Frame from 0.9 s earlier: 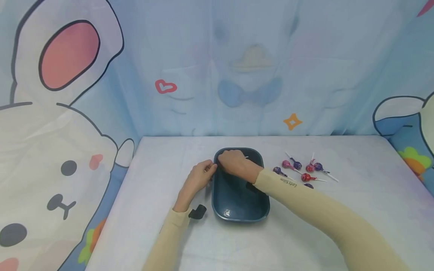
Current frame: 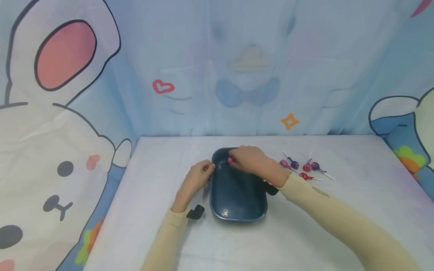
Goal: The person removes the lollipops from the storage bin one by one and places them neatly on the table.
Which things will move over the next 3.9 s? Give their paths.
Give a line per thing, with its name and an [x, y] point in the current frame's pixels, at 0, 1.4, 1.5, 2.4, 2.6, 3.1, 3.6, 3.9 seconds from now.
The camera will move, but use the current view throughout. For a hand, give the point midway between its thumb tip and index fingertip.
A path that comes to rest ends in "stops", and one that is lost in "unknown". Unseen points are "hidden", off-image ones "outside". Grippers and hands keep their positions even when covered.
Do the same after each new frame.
pink lollipop: [231, 160] [283, 155] [288, 154] [326, 166] [327, 166] [325, 168] [325, 168] hidden
right hand: [244, 162] [293, 158] [299, 158] [335, 168] [336, 169] [334, 165] [312, 156] [295, 154]

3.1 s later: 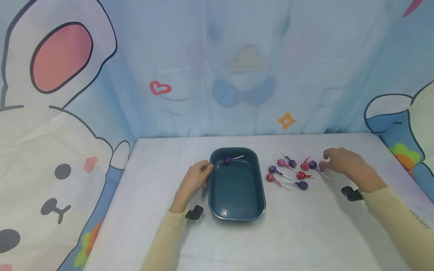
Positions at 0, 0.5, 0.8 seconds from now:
right hand: [331, 164] [310, 154] [293, 153]

